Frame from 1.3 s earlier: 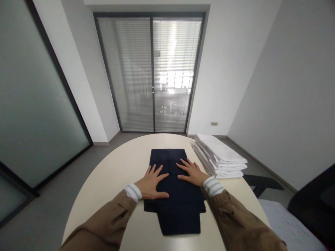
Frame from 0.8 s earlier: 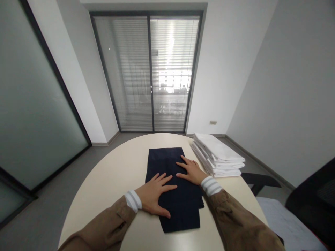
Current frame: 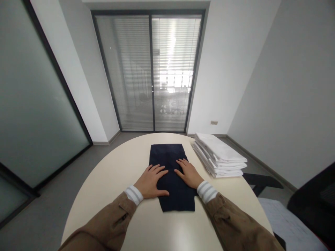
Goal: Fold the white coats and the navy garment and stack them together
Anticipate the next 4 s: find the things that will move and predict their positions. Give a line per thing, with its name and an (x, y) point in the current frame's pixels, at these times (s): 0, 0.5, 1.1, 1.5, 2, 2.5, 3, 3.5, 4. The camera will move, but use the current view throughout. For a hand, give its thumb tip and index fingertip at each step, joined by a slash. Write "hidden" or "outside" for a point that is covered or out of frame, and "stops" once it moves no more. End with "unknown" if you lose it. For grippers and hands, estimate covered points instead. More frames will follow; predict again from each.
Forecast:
left hand: (169, 193)/(168, 171) (155, 170)/(153, 168) (158, 176)/(155, 177) (158, 185)/(157, 181) (160, 197)/(159, 166) (158, 175)/(153, 167) (157, 174)/(152, 162) (157, 176)/(146, 158) (159, 180)/(154, 162)
right hand: (175, 170)/(176, 161) (187, 166)/(190, 160) (185, 169)/(187, 163) (185, 181)/(182, 165) (188, 183)/(182, 172) (191, 188)/(183, 160) (187, 174)/(186, 163) (184, 180)/(184, 164) (186, 172)/(184, 168)

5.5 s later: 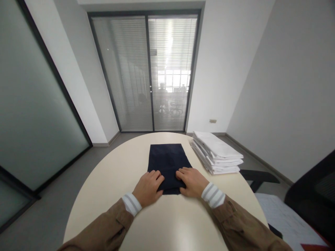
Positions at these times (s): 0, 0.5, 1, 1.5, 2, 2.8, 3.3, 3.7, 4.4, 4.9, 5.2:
navy garment: (169, 168) (170, 169) (170, 170) (171, 177) (173, 183) (172, 189) (172, 190) (173, 190) (173, 189) (173, 188) (173, 186)
left hand: (161, 189)/(162, 183) (162, 194)/(163, 188) (162, 191)/(161, 192) (163, 190)/(167, 195) (163, 207)/(174, 186) (162, 171)/(163, 162) (161, 178)/(167, 165) (165, 169)/(163, 158) (152, 157)/(151, 149) (153, 159)/(150, 150) (156, 158)/(148, 148)
right hand: (182, 187)/(179, 181) (179, 194)/(178, 187) (179, 181)/(174, 168) (180, 187)/(177, 182) (178, 184)/(175, 179) (177, 193)/(172, 172) (166, 168)/(163, 159) (173, 162)/(175, 154) (179, 160)/(179, 154) (180, 157)/(183, 149) (182, 154)/(183, 147)

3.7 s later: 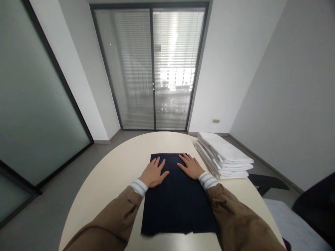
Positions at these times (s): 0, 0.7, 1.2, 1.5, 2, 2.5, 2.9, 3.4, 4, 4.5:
navy garment: (176, 195) (176, 194) (177, 193) (176, 191) (175, 184) (174, 180) (174, 177) (174, 177) (175, 180) (176, 180)
left hand: (169, 172)/(165, 160) (155, 158)/(153, 149) (156, 160)/(152, 151) (158, 159)/(150, 148) (160, 161)/(158, 153) (159, 169)/(157, 152) (159, 164)/(158, 154) (158, 166)/(157, 154) (156, 162)/(157, 158) (155, 162)/(156, 158)
right hand: (177, 164)/(179, 155) (183, 162)/(183, 155) (185, 159)/(188, 151) (188, 156)/(188, 149) (189, 156)/(190, 146) (185, 166)/(184, 155) (187, 168)/(184, 160) (187, 166)/(184, 157) (188, 166)/(187, 161) (189, 166)/(191, 163)

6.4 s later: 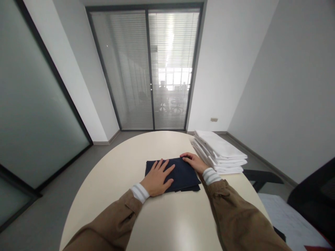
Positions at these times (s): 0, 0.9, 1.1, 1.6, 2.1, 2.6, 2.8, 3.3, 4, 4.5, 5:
navy garment: (174, 174) (171, 176) (171, 176) (172, 176) (173, 173) (171, 166) (171, 165) (171, 164) (180, 147) (218, 132) (217, 139)
left hand: (173, 181)/(176, 166) (171, 183)/(169, 163) (172, 185)/(169, 164) (158, 165)/(155, 160) (158, 161)/(152, 154) (156, 160)/(155, 152) (155, 158)/(154, 152) (154, 156)/(153, 153) (147, 154)/(151, 153) (150, 155)/(152, 154) (152, 157)/(152, 154)
right hand: (182, 158)/(181, 157) (171, 174)/(170, 161) (172, 173)/(173, 160) (182, 162)/(183, 155) (186, 156)/(188, 150) (185, 162)/(183, 154) (184, 164)/(182, 156) (183, 165)/(182, 156) (193, 146)/(193, 137) (222, 135)/(229, 130) (233, 138)/(254, 134)

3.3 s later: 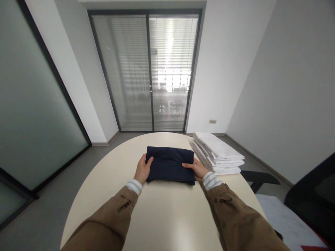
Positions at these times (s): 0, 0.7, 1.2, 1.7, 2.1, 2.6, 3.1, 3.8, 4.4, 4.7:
navy garment: (171, 165) (179, 148) (216, 133) (215, 141) (214, 140) (213, 141) (213, 142) (219, 142) stops
left hand: (154, 157)/(153, 154) (147, 154)/(151, 153) (150, 156)/(152, 154) (152, 158)/(152, 155) (153, 158)/(153, 155) (153, 159)/(155, 158) (159, 166)/(161, 164) (159, 174)/(163, 164) (162, 175)/(164, 166) unknown
right hand: (182, 166)/(182, 157) (192, 147)/(192, 138) (219, 137)/(227, 132) (230, 140)/(250, 136) (204, 146)/(206, 136) (213, 143)/(207, 140) (226, 151)/(220, 147) (174, 167)/(172, 163) unknown

